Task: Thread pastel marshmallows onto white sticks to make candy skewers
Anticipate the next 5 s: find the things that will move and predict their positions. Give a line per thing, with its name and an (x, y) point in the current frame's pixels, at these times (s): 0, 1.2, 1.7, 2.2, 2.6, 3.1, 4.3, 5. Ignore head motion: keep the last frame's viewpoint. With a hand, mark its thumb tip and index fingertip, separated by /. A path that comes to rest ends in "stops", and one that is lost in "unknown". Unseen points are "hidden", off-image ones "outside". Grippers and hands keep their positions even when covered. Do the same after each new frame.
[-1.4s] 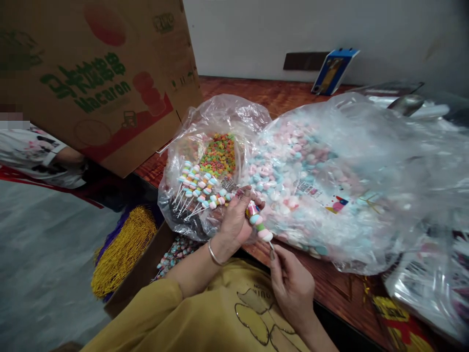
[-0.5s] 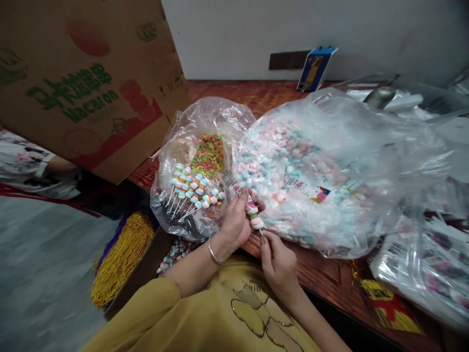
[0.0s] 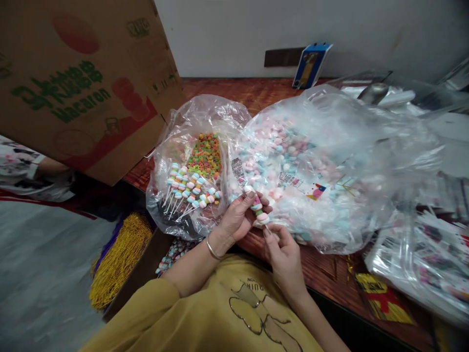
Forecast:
pastel marshmallow skewer: (261, 214) (265, 215) (263, 216) (269, 217) (271, 214) (272, 214) (274, 216) (270, 214)
clear printed candy wrapper: (248, 190) (258, 187) (252, 190) (255, 197) (258, 186) (258, 191) (264, 188) (262, 191)
left hand: (255, 193)/(259, 198) (269, 207)/(252, 175) (252, 183)/(259, 193) (260, 188)/(264, 200) (266, 196)/(264, 184) (260, 177)/(262, 192) (269, 187)/(273, 186) (272, 183)/(269, 195)
right hand: (267, 230)/(264, 233) (271, 237)/(265, 236) (275, 232)/(264, 239) (275, 235)/(272, 231) (280, 227)/(274, 234) unknown

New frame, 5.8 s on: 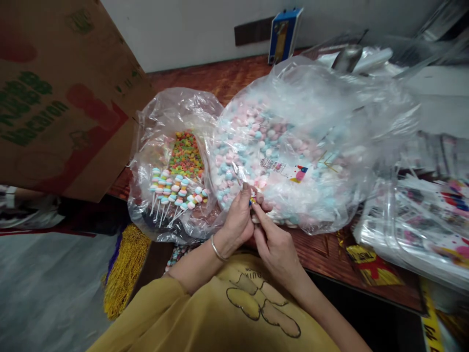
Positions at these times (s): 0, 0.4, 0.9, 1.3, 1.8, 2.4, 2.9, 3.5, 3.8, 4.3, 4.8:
pastel marshmallow skewer: (254, 207) (251, 201) (261, 197) (264, 196) (261, 201) (260, 200) (265, 199) (261, 201) (259, 202) (277, 194) (274, 196)
clear printed candy wrapper: (245, 186) (242, 179) (251, 174) (247, 173) (253, 178) (248, 177) (254, 180) (251, 185) (249, 183) (269, 170) (270, 174)
left hand: (247, 179)/(255, 191) (242, 172)/(253, 181) (256, 174)/(263, 179) (257, 178)/(260, 179) (260, 180)/(268, 192) (257, 174)/(259, 177) (265, 178)/(269, 190) (258, 171)/(257, 184) (249, 166)/(253, 181) (276, 195)/(264, 188) (270, 197)/(269, 194)
right hand: (258, 227)/(253, 204) (261, 225)/(248, 232) (264, 217)/(259, 225) (272, 217)/(270, 205) (265, 222)/(262, 196) (272, 221)/(259, 228) (276, 222)/(268, 210) (273, 223)/(262, 219) (269, 227)/(261, 219) (284, 222)/(276, 214) (279, 224)/(271, 216)

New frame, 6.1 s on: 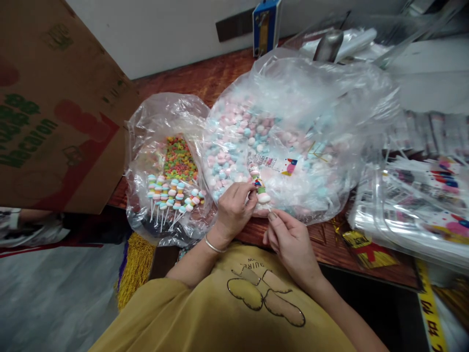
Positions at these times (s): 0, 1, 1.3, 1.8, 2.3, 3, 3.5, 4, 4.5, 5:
pastel marshmallow skewer: (262, 192) (261, 190) (251, 196) (255, 220) (260, 224) (259, 220) (237, 208) (234, 195) (240, 192) (250, 192)
clear printed candy wrapper: (255, 173) (251, 172) (237, 176) (250, 192) (257, 196) (256, 192) (223, 186) (220, 178) (224, 177) (235, 177)
left hand: (252, 192)/(256, 190) (249, 189)/(245, 184) (238, 168)/(252, 174) (265, 193)/(266, 200) (272, 197)/(271, 206) (267, 188)/(267, 203) (235, 177)/(238, 185) (220, 169)/(230, 174) (234, 163)/(231, 164) (248, 165)/(249, 172)
right hand: (269, 213)/(259, 217) (272, 210)/(266, 221) (266, 214)/(254, 223) (266, 217)/(261, 210) (271, 221)/(272, 229) (268, 222)/(258, 217) (263, 232)/(263, 233) (252, 222)/(249, 211) (256, 214)/(254, 209) (259, 210)/(257, 211)

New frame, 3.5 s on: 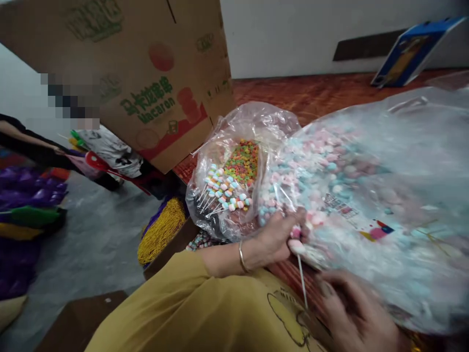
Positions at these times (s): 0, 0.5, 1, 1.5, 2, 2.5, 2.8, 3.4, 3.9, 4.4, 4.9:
pastel marshmallow skewer: (295, 241) (295, 225) (302, 225) (315, 232) (318, 233) (328, 236) (321, 231) (337, 230) (347, 229) (354, 229) (346, 224)
clear printed candy wrapper: (289, 210) (288, 200) (294, 202) (307, 209) (317, 210) (329, 218) (317, 218) (334, 217) (352, 217) (352, 219) (348, 214)
left hand: (312, 211)/(304, 217) (294, 193)/(298, 201) (317, 196)/(306, 193) (332, 206)/(324, 212) (334, 208)/(331, 214) (346, 217)/(341, 225) (337, 199)/(335, 196) (361, 231)/(350, 232) (340, 245)/(343, 253) (345, 269)/(329, 269) (359, 253)/(356, 248)
right hand: (318, 284)/(315, 285) (301, 263)/(302, 249) (309, 257)/(308, 250) (315, 255)/(309, 254) (324, 259)/(307, 261) (328, 257)/(314, 259) (336, 259)/(314, 261) (332, 259)/(319, 263) (333, 266)/(322, 278) (347, 273)/(335, 287) (341, 269)/(325, 267)

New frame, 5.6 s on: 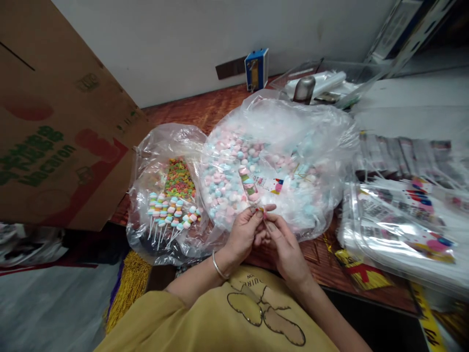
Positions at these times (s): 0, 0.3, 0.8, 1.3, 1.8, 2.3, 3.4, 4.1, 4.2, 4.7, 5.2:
pastel marshmallow skewer: (251, 191) (258, 193) (256, 201) (256, 230) (248, 230) (243, 223) (268, 238) (272, 232) (272, 232) (266, 215) (271, 216)
clear printed candy wrapper: (248, 185) (255, 187) (254, 195) (254, 223) (246, 226) (243, 219) (269, 239) (277, 231) (277, 230) (267, 210) (275, 210)
gold twist tie: hidden hidden hidden hidden hidden (321, 231) (270, 228) (259, 235) (259, 235) stops
left hand: (266, 213)/(275, 209) (271, 219)/(277, 216) (265, 218)/(269, 220) (264, 251)/(259, 252) (255, 245)/(254, 248) (247, 236)/(246, 238) (257, 243)/(261, 251) (254, 235)/(258, 235) (254, 235)/(260, 233) (261, 237)/(260, 235) (260, 234)/(260, 228)
right hand: (266, 222)/(260, 224) (269, 215)/(266, 223) (264, 223)/(260, 232) (266, 251)/(259, 258) (320, 242)/(316, 237) (319, 239)/(317, 237) (279, 232)/(274, 235) (263, 254)/(252, 243) (263, 254)/(253, 242) (263, 238)/(262, 238) (263, 236)/(263, 240)

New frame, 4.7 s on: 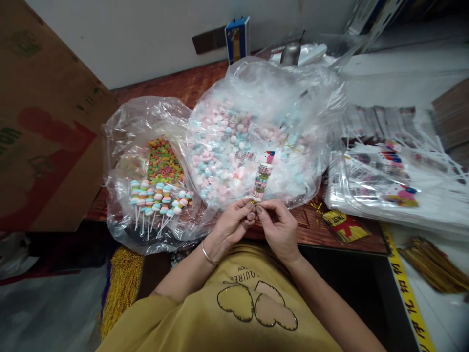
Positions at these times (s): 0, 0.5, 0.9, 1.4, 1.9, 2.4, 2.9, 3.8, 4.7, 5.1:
pastel marshmallow skewer: (260, 186) (266, 186) (269, 227) (247, 197) (233, 247) (97, 281) hidden hidden hidden hidden
clear printed candy wrapper: (262, 180) (269, 180) (273, 233) (246, 189) (233, 255) (94, 283) hidden hidden hidden hidden
clear printed candy wrapper: (256, 155) (256, 155) (256, 155) (256, 155) (256, 155) (256, 155) (256, 155) (251, 153) (249, 155) (248, 184)
gold twist tie: (255, 203) (257, 203) (256, 207) (252, 224) (232, 216) hidden hidden hidden hidden hidden
left hand: (258, 206)/(255, 206) (256, 205)/(255, 201) (252, 205)/(260, 207) (251, 215)/(266, 221) (234, 218)/(246, 206) outside (163, 214)/(168, 209) (254, 196)/(260, 196) (268, 197)/(270, 198) (252, 188)/(260, 179)
right hand: (259, 208)/(258, 209) (259, 206)/(259, 211) (256, 208)/(259, 212) (262, 222)/(260, 229) (232, 212)/(238, 218) (104, 279)/(111, 279) (211, 251)/(207, 253) (270, 154)/(268, 157) (263, 160)/(265, 162) (264, 187)/(263, 189)

